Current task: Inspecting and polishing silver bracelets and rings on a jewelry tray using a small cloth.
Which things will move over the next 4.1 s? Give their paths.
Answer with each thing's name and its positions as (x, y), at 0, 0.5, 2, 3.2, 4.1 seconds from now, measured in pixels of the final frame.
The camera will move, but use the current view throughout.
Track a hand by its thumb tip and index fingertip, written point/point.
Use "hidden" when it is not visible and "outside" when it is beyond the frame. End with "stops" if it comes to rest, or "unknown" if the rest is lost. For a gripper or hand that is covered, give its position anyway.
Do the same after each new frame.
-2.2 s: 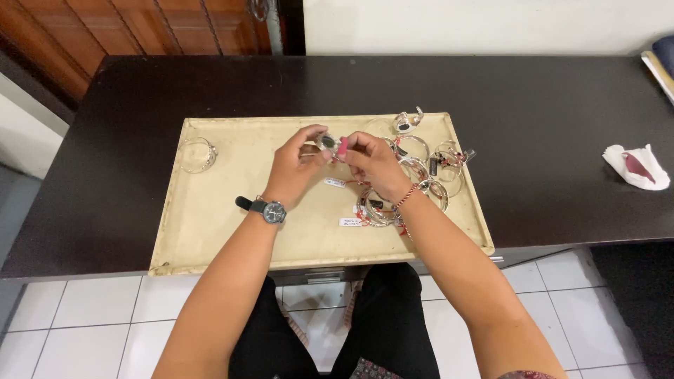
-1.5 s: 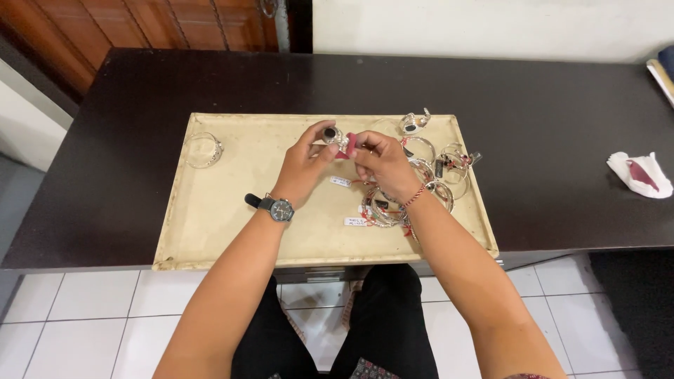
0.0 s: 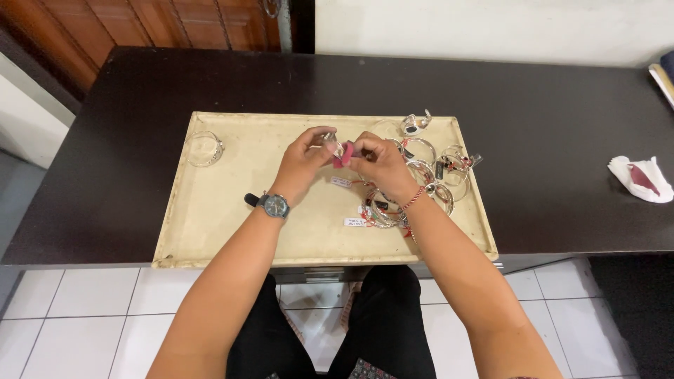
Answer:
left hand: (336, 142)/(333, 129) (330, 136)/(337, 129) (337, 138)/(343, 136) (340, 143)/(343, 130) (357, 172)/(343, 118)

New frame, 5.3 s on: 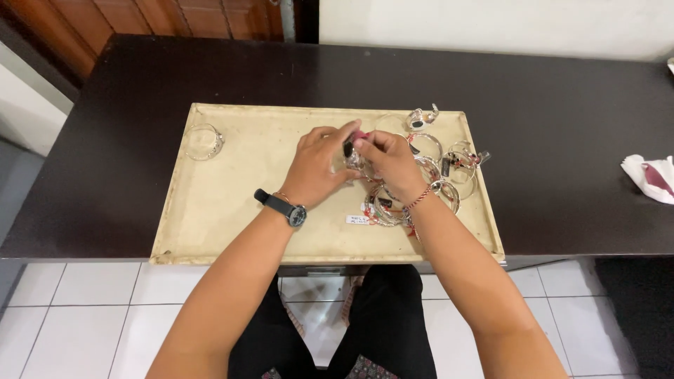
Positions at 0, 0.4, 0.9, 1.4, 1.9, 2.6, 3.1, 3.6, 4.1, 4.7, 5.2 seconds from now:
small dark pink polishing cloth: (357, 137) (368, 133) (364, 133) (366, 137) (363, 143) (362, 141) (366, 134) (353, 146) (387, 113) (354, 146) (348, 149)
silver cuff bracelet with black oval stone: (352, 152) (354, 154) (353, 153) (350, 149) (343, 139) (343, 141) (348, 142) (339, 140) (324, 126) (346, 135) (345, 140)
left hand: (362, 176)/(358, 124) (364, 179)/(365, 129) (364, 179)/(362, 126) (366, 173)/(357, 123) (361, 161)/(349, 119) (361, 159)/(347, 118) (350, 144)/(343, 121) (334, 131)/(332, 124) (319, 126)/(324, 134) (338, 137)/(344, 149) (337, 138)/(342, 155)
right hand: (354, 144)/(360, 155) (360, 139)/(365, 150) (358, 138)/(364, 150) (358, 143)/(360, 146) (353, 147)/(358, 150) (354, 143)/(358, 148) (360, 138)/(362, 144) (338, 160)/(346, 158) (387, 116)/(374, 126) (352, 155)/(350, 166) (353, 156)/(352, 163)

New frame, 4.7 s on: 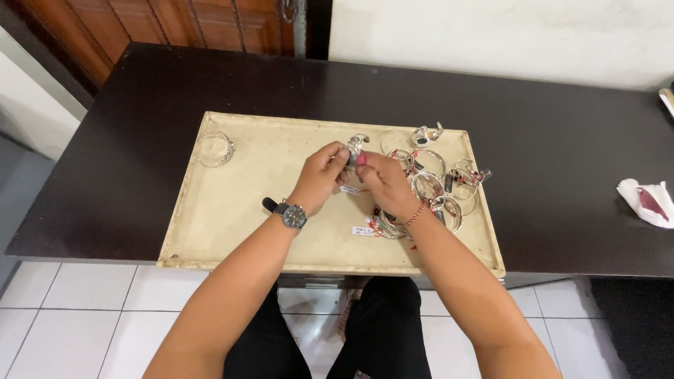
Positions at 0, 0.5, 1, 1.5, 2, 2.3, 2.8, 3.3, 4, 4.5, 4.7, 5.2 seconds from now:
small dark pink polishing cloth: (361, 159) (356, 162) (367, 153) (369, 155) (355, 171) (364, 159) (363, 158) (418, 129) (413, 156) stops
silver cuff bracelet with black oval stone: (355, 148) (353, 153) (359, 162) (359, 166) (342, 150) (333, 151) (242, 182) (226, 175) stops
left hand: (346, 150)/(351, 161) (346, 151)/(350, 167) (351, 159)/(354, 174) (354, 163)/(355, 178) (329, 143)/(338, 153) (333, 150)/(334, 159) (242, 194)/(239, 191) (340, 197)/(348, 181) (371, 193)/(372, 193) (381, 205)/(390, 203) (357, 173)/(368, 174) (359, 176)/(366, 170)
right hand: (359, 167)/(356, 178) (360, 169)/(359, 175) (373, 161)/(367, 167) (372, 162)/(373, 169) (357, 179)/(356, 183) (367, 165)/(365, 172) (367, 167)/(366, 173) (421, 143)/(422, 150) (397, 157)/(391, 157) (382, 178)/(389, 173) (380, 181)/(389, 176) (394, 164)/(394, 160)

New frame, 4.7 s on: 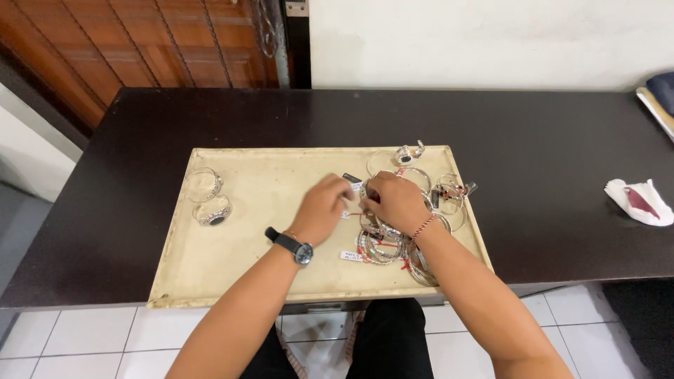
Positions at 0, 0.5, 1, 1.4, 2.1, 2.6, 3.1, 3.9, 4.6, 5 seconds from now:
small dark pink polishing cloth: (396, 176) (396, 175) (414, 168) (409, 166) (378, 171) (366, 182) (370, 181) (379, 184) (381, 186) (371, 196)
silver cuff bracelet with white price tag: hidden (373, 176) (396, 155) (388, 151) (317, 154) (327, 158) (338, 162) (369, 174) (371, 177) (356, 178)
left hand: (341, 198)/(352, 198) (344, 201)/(350, 194) (351, 203)/(358, 199) (358, 189)/(363, 180) (303, 159)/(313, 157) (310, 164)/(326, 154) (319, 166)/(339, 159) (349, 190)/(360, 183) (361, 198)/(365, 188) (357, 187)/(355, 179)
right hand: (366, 203)/(375, 198) (377, 186)/(377, 182) (411, 153)/(411, 157) (395, 163)/(398, 166) (381, 174)/(371, 168) (348, 186)/(347, 179) (359, 182)/(358, 177) (376, 173)/(376, 175) (377, 173)/(378, 180) (365, 179)/(365, 188)

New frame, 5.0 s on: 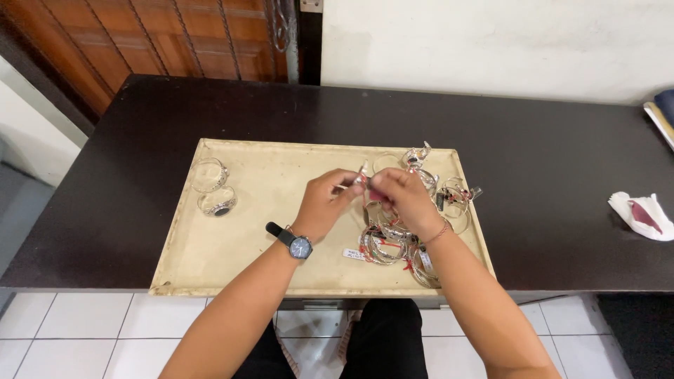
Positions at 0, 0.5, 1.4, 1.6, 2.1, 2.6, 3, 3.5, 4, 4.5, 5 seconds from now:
small dark pink polishing cloth: (377, 196) (370, 199) (372, 198) (344, 222) (366, 160) (354, 172) (353, 175) (360, 174) (363, 174) (356, 175) (361, 165)
silver cuff bracelet with white price tag: (363, 177) (357, 173) (347, 171) (344, 171) (330, 156) (330, 160) (327, 159) (341, 162) (351, 165) stops
left hand: (364, 186)/(363, 178) (361, 182)/(361, 177) (355, 196)/(357, 192) (349, 177)/(347, 170) (330, 161)/(331, 150) (341, 167)/(332, 151) (332, 162)/(329, 151) (340, 170)/(340, 153) (349, 179)/(349, 160) (354, 179)/(352, 162) (354, 191)/(362, 171)
right hand: (373, 178)/(372, 187) (352, 199)/(361, 193) (357, 182)/(361, 196) (326, 231)/(337, 241) (367, 165)/(372, 149) (368, 172)/(362, 168) (365, 168)/(365, 174) (366, 167)/(364, 173) (360, 170)/(359, 173) (355, 174)/(359, 175) (361, 167)/(364, 172)

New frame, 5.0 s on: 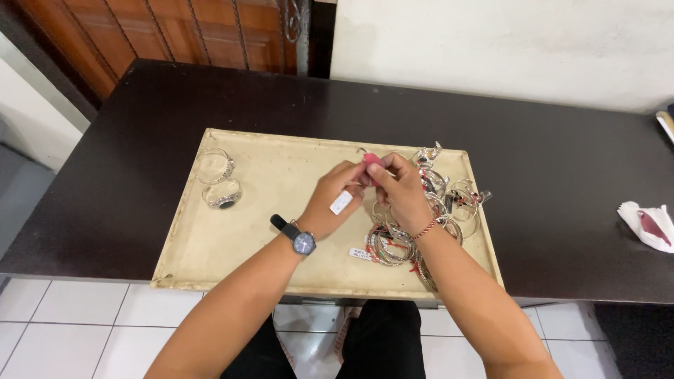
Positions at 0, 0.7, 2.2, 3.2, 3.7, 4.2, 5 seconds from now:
small dark pink polishing cloth: (372, 162) (382, 158) (371, 176) (364, 181) (361, 188) stops
silver cuff bracelet with white price tag: (364, 162) (370, 170) (360, 165) (351, 179) (343, 181) (345, 179) (351, 186)
left hand: (363, 189)/(372, 169) (365, 195)/(376, 170) (332, 156)/(340, 132) (345, 163)/(348, 183) (332, 156)/(334, 169) (336, 157)/(340, 167) (356, 172)/(364, 184)
right hand: (371, 164)/(374, 170) (385, 158)/(387, 173) (371, 176)/(366, 178) (359, 191)/(356, 184) (352, 196)/(352, 199) (352, 194)/(350, 198) (352, 196)/(355, 202)

